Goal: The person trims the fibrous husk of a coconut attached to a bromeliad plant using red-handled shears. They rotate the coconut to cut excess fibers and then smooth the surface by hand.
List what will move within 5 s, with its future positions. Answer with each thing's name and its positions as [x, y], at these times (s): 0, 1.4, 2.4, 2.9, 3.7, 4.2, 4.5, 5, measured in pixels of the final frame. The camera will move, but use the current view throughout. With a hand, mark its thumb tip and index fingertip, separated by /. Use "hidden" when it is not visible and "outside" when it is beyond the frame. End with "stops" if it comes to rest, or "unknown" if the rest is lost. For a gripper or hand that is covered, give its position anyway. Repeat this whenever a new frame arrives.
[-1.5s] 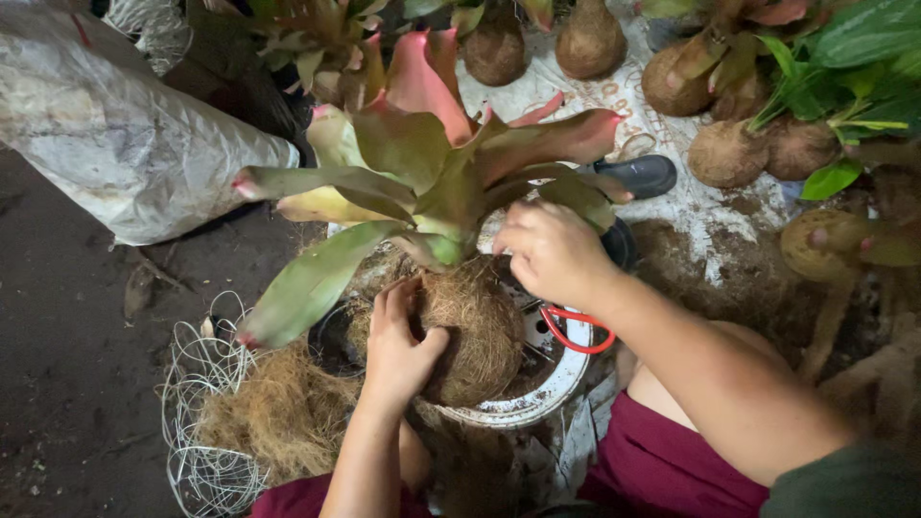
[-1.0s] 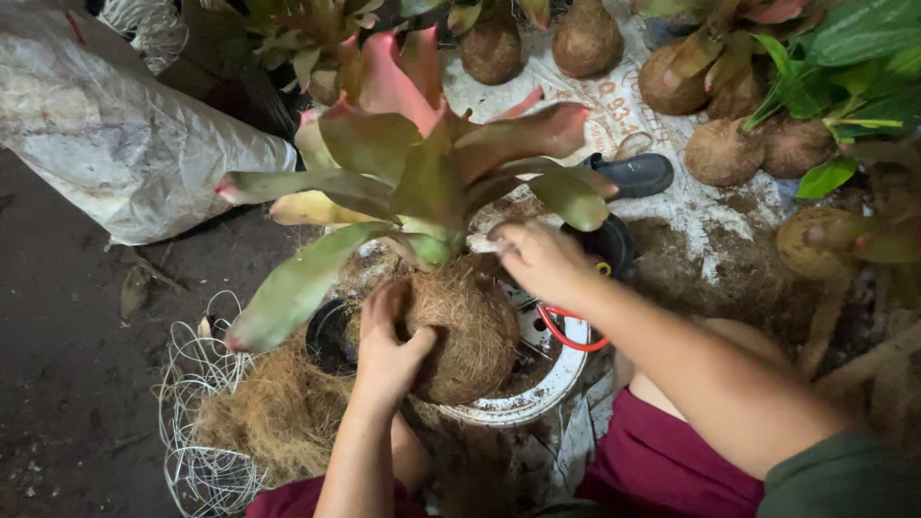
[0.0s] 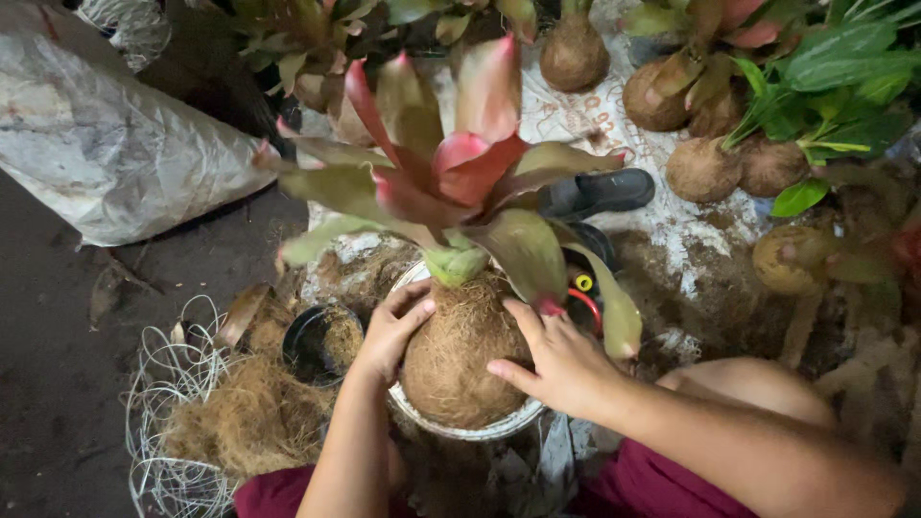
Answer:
bromeliad with coconut-fiber ball: [460, 340] [441, 333] [427, 326] [431, 329] [439, 339] [438, 338] [441, 337] [450, 319]
red-handled shears: [578, 305] [563, 273] [516, 248] [518, 250] [519, 259] [537, 250] stops
left hand: [433, 303]/[433, 284] [436, 321]/[403, 254] [418, 320]/[395, 268] [425, 321]/[394, 252] [431, 334]/[396, 280] [430, 330]/[396, 280] [437, 329]/[390, 286] [463, 325]/[404, 286]
right hand: [496, 368]/[516, 299] [565, 315]/[585, 253] [517, 278]/[517, 228] [519, 272]/[523, 237] [518, 288]/[531, 248] [544, 278]/[551, 234] [539, 279]/[537, 238] [543, 278]/[550, 241]

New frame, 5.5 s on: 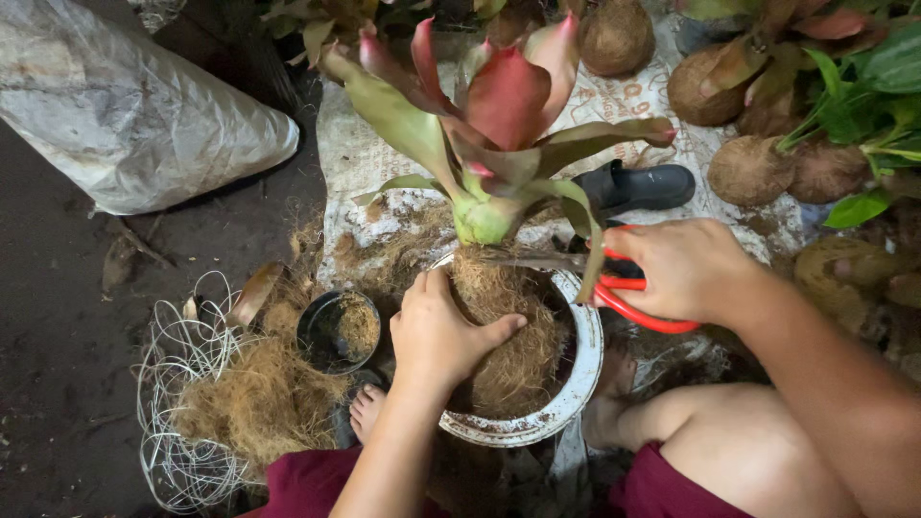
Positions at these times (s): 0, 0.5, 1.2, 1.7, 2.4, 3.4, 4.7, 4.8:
red-handled shears: [590, 268] [587, 268] [603, 298] [597, 297] [614, 298] [609, 295] [598, 291] [608, 293]
left hand: [517, 327]/[444, 282] [524, 332]/[449, 278] [529, 337]/[454, 270] [536, 342]/[458, 261] [529, 344]/[456, 270] stops
right hand: [601, 301]/[604, 253] [604, 304]/[603, 259] [615, 330]/[643, 292] [605, 332]/[625, 295] [633, 340]/[654, 311] [622, 336]/[632, 297] [610, 346]/[626, 296] [621, 345]/[637, 291]

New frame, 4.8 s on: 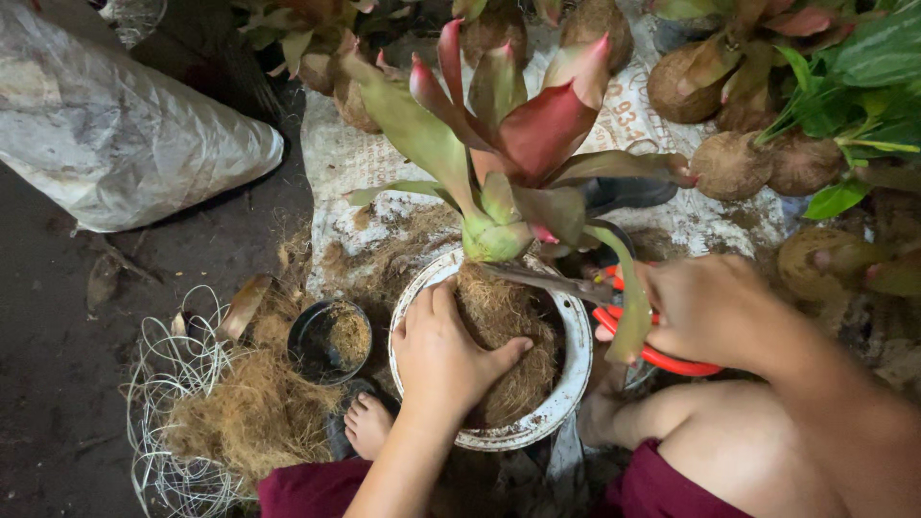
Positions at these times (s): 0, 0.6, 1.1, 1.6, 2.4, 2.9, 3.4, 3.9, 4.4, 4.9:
bromeliad with coconut-fiber ball: [504, 327] [507, 331] [478, 327] [473, 329] [489, 336] [440, 340] [449, 348] [474, 339] [455, 321] [460, 328]
red-handled shears: [599, 294] [579, 303] [589, 292] [570, 283] [568, 294] [525, 304] [507, 318] [526, 318] [564, 272] [563, 256]
left hand: [522, 350]/[448, 284] [528, 356]/[451, 282] [491, 343]/[431, 293] [490, 344]/[421, 287] [508, 360]/[438, 293] [427, 341]/[380, 285] [428, 341]/[409, 296] [448, 319]/[433, 287] [455, 334]/[426, 275] [455, 345]/[422, 280]
right hand: [613, 344]/[627, 290] [591, 337]/[609, 305] [599, 328]/[603, 273] [571, 323]/[594, 275] [576, 325]/[587, 298] [521, 339]/[530, 295] [506, 350]/[518, 302] [530, 347]/[541, 292] [566, 306]/[569, 255] [578, 279]/[581, 238]

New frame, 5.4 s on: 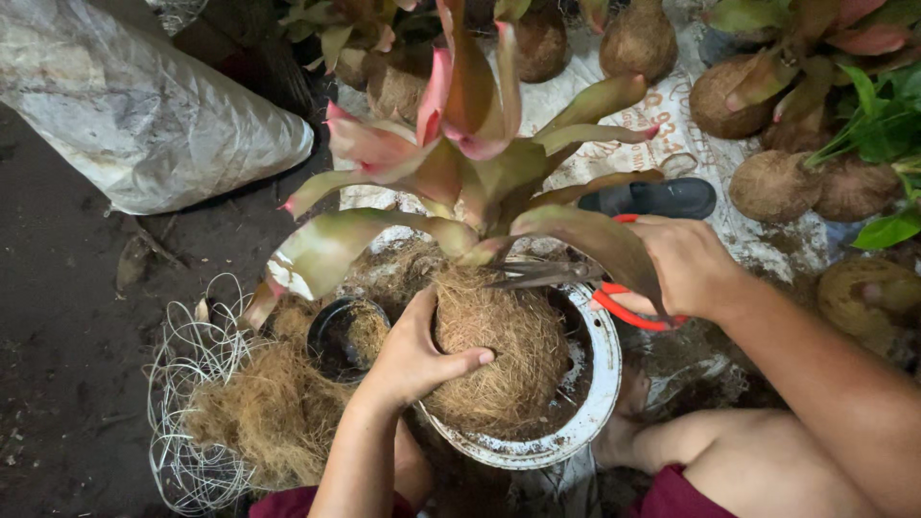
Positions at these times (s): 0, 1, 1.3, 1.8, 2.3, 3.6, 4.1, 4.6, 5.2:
bromeliad with coconut-fiber ball: [495, 340] [513, 338] [515, 335] [525, 335] [524, 334] [545, 338] stops
red-handled shears: [590, 275] [599, 282] [619, 277] [626, 295] [637, 303] [662, 347] [645, 332] [637, 332] [664, 328]
left hand: [487, 357]/[444, 282] [510, 364]/[461, 279] [512, 364]/[464, 291] [529, 368]/[462, 272] [537, 372]/[467, 271] [565, 375]/[507, 281] [562, 371]/[504, 275] stops
right hand: [607, 293]/[589, 230] [599, 307]/[550, 232] [627, 308]/[607, 238] [632, 334]/[637, 272] [638, 342]/[657, 293] [663, 379]/[690, 330] [648, 366]/[677, 323] [632, 367]/[672, 324] [675, 366]/[700, 318]

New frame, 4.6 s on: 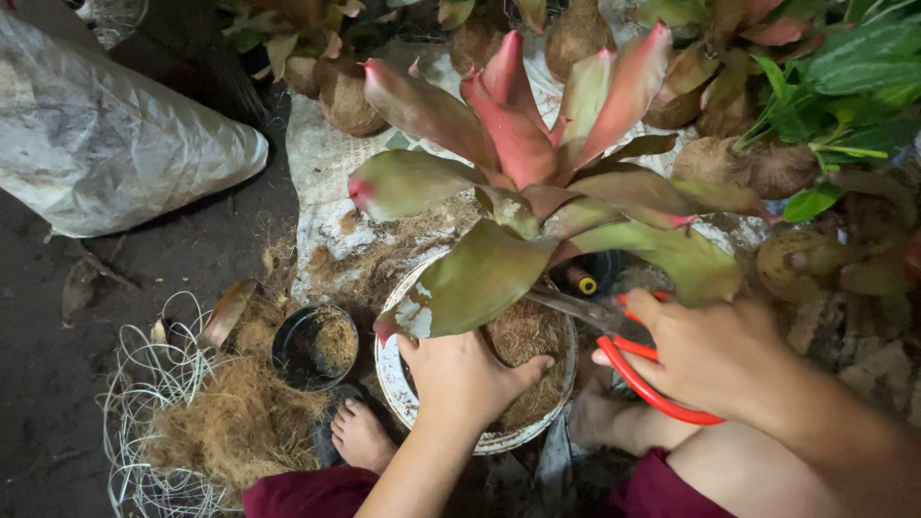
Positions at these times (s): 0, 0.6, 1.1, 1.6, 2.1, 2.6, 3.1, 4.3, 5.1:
bromeliad with coconut-fiber ball: [524, 334] [522, 334] [516, 333] [483, 334] [467, 338] [471, 346] [470, 342] [443, 340] [440, 331]
red-handled shears: [610, 322] [636, 316] [612, 307] [602, 293] [575, 286] [553, 289] [550, 285] [617, 284] [705, 308]
left hand: [544, 367]/[478, 280] [544, 366]/[475, 276] [538, 367]/[461, 280] [485, 364]/[417, 288] [465, 366]/[411, 290] [461, 380]/[414, 294] [461, 378]/[412, 294] [422, 359]/[390, 291] [434, 327]/[402, 289]
right hand: [608, 357]/[641, 312] [647, 352]/[666, 304] [603, 344]/[639, 306] [614, 329]/[619, 277] [582, 318]/[586, 262] [587, 312]/[580, 273] [595, 312]/[582, 271] [617, 314]/[630, 277] [683, 302]/[708, 297]

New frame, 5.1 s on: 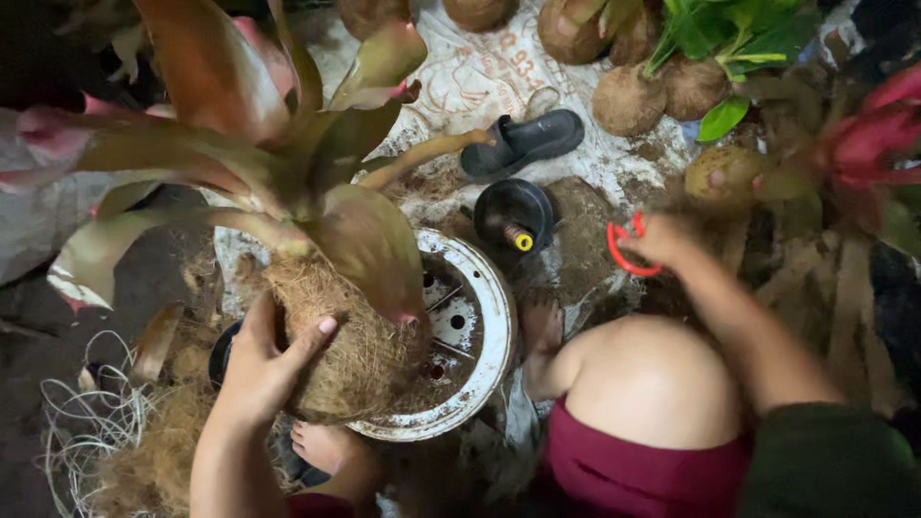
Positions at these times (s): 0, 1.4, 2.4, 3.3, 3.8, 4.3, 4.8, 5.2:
bromeliad with coconut-fiber ball: [345, 325] [395, 345] [391, 328] [387, 328] [387, 332] [403, 346] [397, 339] [391, 343]
red-handled shears: [630, 248] hidden [577, 335] stops
left hand: [329, 323]/[303, 291] [417, 338]/[318, 295] [401, 325]/[307, 292] [396, 329]/[311, 295] [399, 334]/[318, 298] [417, 364]/[332, 323] [410, 353]/[320, 310] [401, 350]/[317, 309]
right hand: [617, 245]/[641, 236] [377, 307]/[334, 304] [416, 268]/[376, 270] [412, 249]/[378, 228] [406, 279]/[364, 275] [394, 262]/[371, 244] [388, 286]/[400, 267] [412, 300]/[381, 268]

